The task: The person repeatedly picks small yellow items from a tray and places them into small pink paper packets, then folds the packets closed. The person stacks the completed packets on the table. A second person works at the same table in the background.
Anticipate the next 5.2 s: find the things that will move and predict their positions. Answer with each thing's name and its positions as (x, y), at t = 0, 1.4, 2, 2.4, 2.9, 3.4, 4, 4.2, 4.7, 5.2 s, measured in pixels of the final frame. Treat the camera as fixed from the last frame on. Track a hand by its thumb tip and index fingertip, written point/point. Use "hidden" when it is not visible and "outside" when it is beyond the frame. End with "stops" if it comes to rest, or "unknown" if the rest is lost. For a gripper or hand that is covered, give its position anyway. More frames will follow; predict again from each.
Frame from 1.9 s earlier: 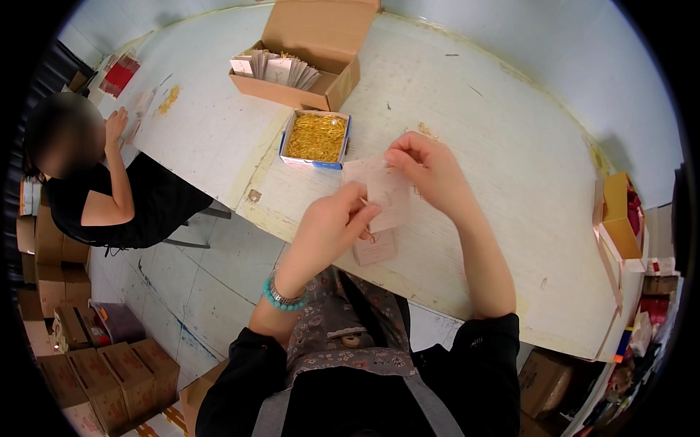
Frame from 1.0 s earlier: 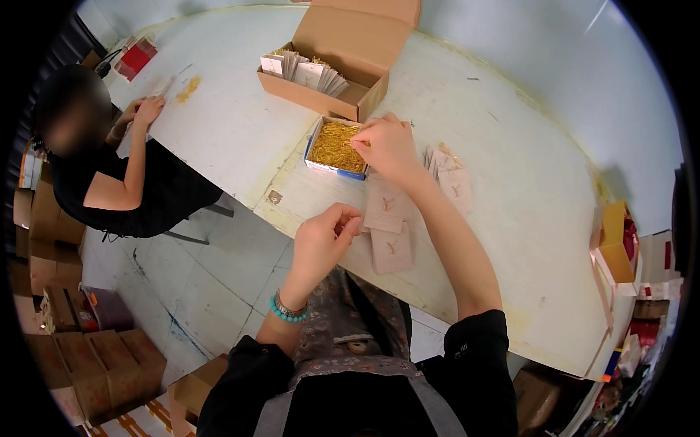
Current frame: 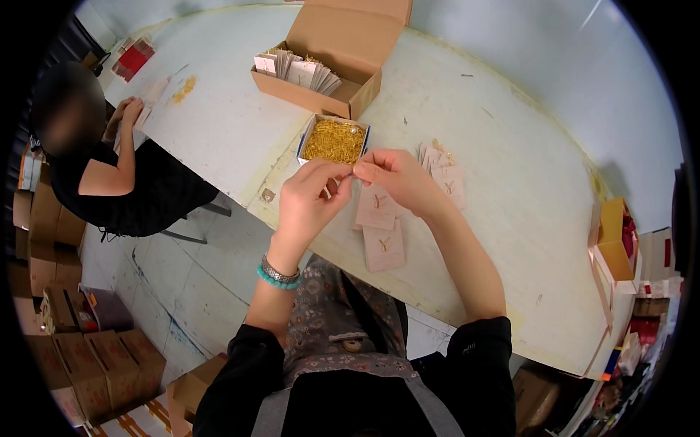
pink paper tag: (376, 204) (376, 204) (376, 204) (376, 195) (382, 194) (411, 201) (450, 190) stops
small gold safety pin: (353, 172) (358, 185) (390, 171) (401, 162) (387, 172) hidden hidden hidden hidden hidden
small gold safety pin: hidden hidden hidden hidden hidden hidden hidden (333, 151) (341, 162) (362, 184)
left hand: (344, 178)/(346, 170) (347, 183)/(357, 181) (377, 189)/(364, 186) (365, 199)/(346, 209) (370, 200)/(356, 197) (392, 220)/(384, 223) (358, 230)/(357, 228) (350, 227)/(348, 226) (337, 180)/(332, 159) (356, 191)/(358, 182)
right hand: (356, 170)/(359, 181) (365, 184)/(356, 191) (397, 172)/(402, 171) (404, 166)/(409, 172) (391, 174)/(394, 179) (411, 156)/(413, 156) (339, 156)/(337, 154) (343, 153)/(340, 152) (346, 156)/(349, 162) (365, 181)/(368, 192)

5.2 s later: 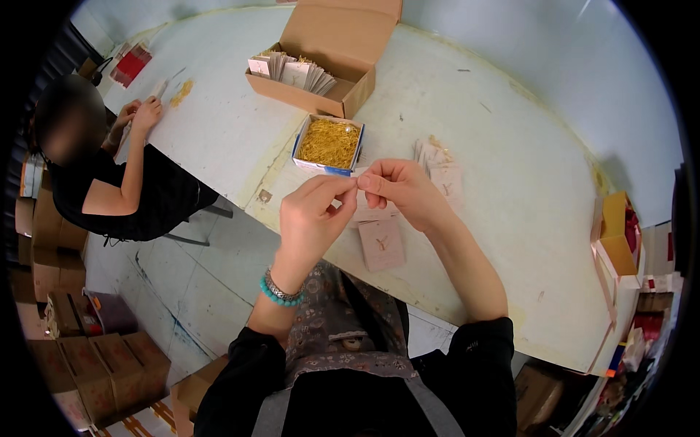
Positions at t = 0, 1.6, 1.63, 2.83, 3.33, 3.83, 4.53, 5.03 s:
pink paper tag: (382, 244) (382, 244) (382, 244) (374, 191) (377, 190) (390, 196) (424, 190) (447, 187)
small gold safety pin: (358, 182) (356, 195) (356, 195) (396, 171) (383, 182) hidden hidden hidden
left hand: (351, 189)/(353, 181) (352, 196)/(348, 192) (352, 197)/(348, 193) (364, 191)/(354, 176) (369, 192)/(355, 181) (387, 208)/(377, 191) (350, 224)/(347, 216) (337, 202)/(333, 195)
right hand: (360, 179)/(364, 190) (361, 183)/(360, 191) (361, 183)/(360, 191) (401, 164)/(399, 169) (391, 177)/(392, 183) (403, 167)/(407, 165) (382, 147)/(383, 143) (351, 140)/(353, 142)

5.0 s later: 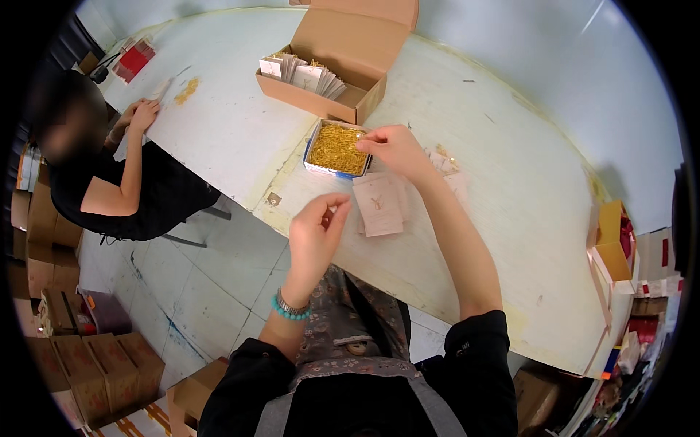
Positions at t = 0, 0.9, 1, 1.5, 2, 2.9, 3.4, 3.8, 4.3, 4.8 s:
pink paper tag: (377, 203) (377, 203) (377, 203) (377, 203) (377, 203) (377, 203) (377, 203) (375, 204) (369, 195) (384, 190)
small gold safety pin: (357, 146) (370, 198) (370, 198) (373, 195) (374, 195) (375, 197) (374, 204) (402, 187) (392, 182) (393, 181)
left hand: (347, 207)/(343, 200) (367, 201)/(365, 196) (367, 203)/(364, 198) (370, 197)/(366, 194) (368, 202)/(366, 197) (368, 201)/(364, 192) (368, 206)/(364, 200) (364, 202)/(347, 199) (361, 192)/(347, 194) (374, 198)/(368, 193)
right hand: (360, 146)/(361, 148) (379, 193)/(367, 205) (378, 195)/(368, 208) (380, 197)/(382, 190) (379, 200)/(383, 194) (381, 194)/(377, 195) (380, 199)/(377, 198) (405, 182)/(409, 185) (394, 188)/(397, 191) (398, 185)/(401, 191)

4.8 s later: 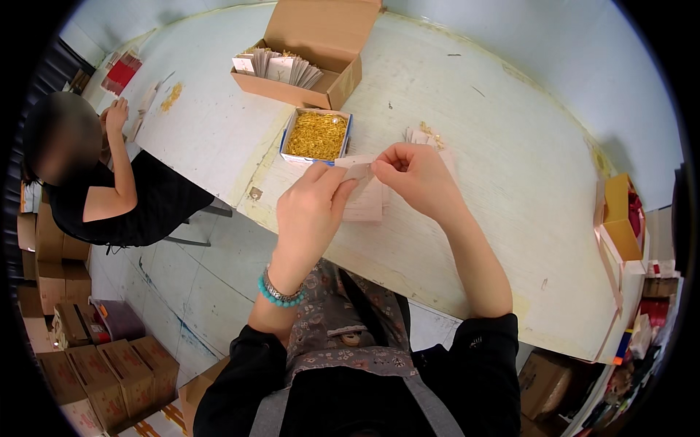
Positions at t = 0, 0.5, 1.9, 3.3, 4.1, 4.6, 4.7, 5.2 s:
pink paper tag: (354, 175) (410, 192) (444, 176) stops
small gold safety pin: hidden hidden (332, 135) (336, 182) (381, 135) (362, 158) (363, 156) hidden
left hand: (350, 184)/(344, 179) (388, 218)/(388, 213) (332, 149)/(329, 126) (332, 188)/(334, 179) (341, 183)/(326, 187) (343, 182)/(332, 182) (345, 182)/(333, 184) (359, 193)/(342, 199)
right hand: (375, 168)/(381, 174) (418, 154)/(421, 153) (333, 139)/(338, 140) (341, 179)/(341, 190) (387, 141)/(390, 147) (367, 160)/(375, 166) (367, 158)/(375, 164) (364, 156)/(365, 155)

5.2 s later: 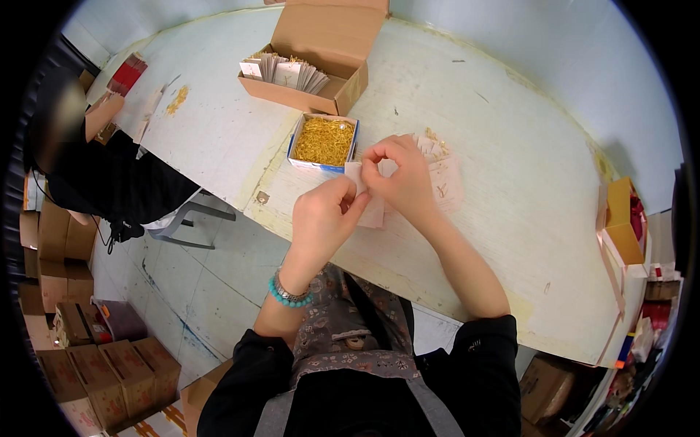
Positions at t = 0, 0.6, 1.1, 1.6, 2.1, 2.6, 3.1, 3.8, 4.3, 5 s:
pink paper tag: (363, 190) (434, 196) (441, 189) (448, 181) stops
small gold safety pin: hidden hidden hidden hidden (347, 172) (347, 182) (361, 164) (371, 172) stops
left hand: (366, 198)/(349, 204) (406, 241)/(401, 234) (347, 211)/(341, 205) (330, 206)/(325, 201) (339, 178)/(339, 166) (337, 185)/(340, 175) (340, 185)/(329, 175) (356, 193)/(347, 198) (350, 190)/(343, 182) (351, 192)/(345, 187)
right hand: (371, 162)/(372, 161) (432, 167)/(436, 165) (387, 146)/(388, 137) (340, 137)/(342, 139) (350, 166)/(349, 177) (350, 179)/(352, 185) (364, 162)/(361, 166) (374, 176)/(378, 181) stops

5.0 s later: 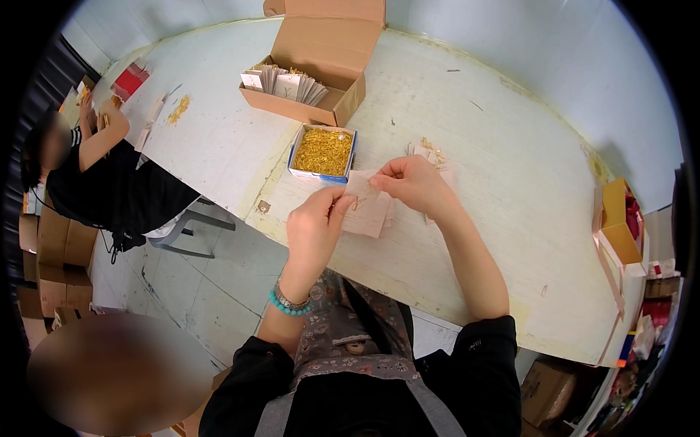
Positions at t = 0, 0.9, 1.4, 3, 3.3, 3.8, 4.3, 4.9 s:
pink paper tag: (365, 200) (409, 196) (432, 194) stops
pink paper tag: hidden (352, 207) (352, 207) (352, 207) (352, 207) (364, 203) (360, 193) (370, 196)
small gold safety pin: hidden hidden (332, 148) (333, 192) (342, 182) (378, 153) (370, 170) (371, 164)
left hand: (350, 200)/(344, 196) (346, 213)/(343, 206) (330, 207)/(328, 201) (328, 193)/(329, 188) (332, 186)/(337, 179) (349, 204)/(334, 200) (347, 191)/(338, 198) (365, 210)/(357, 211)
right hand: (374, 181)/(380, 187) (390, 158)/(388, 150) (338, 148)/(338, 153) (338, 190)/(332, 199) (345, 185)/(344, 185) (382, 157)/(382, 157) (372, 171)/(377, 176) (378, 161)/(380, 163)

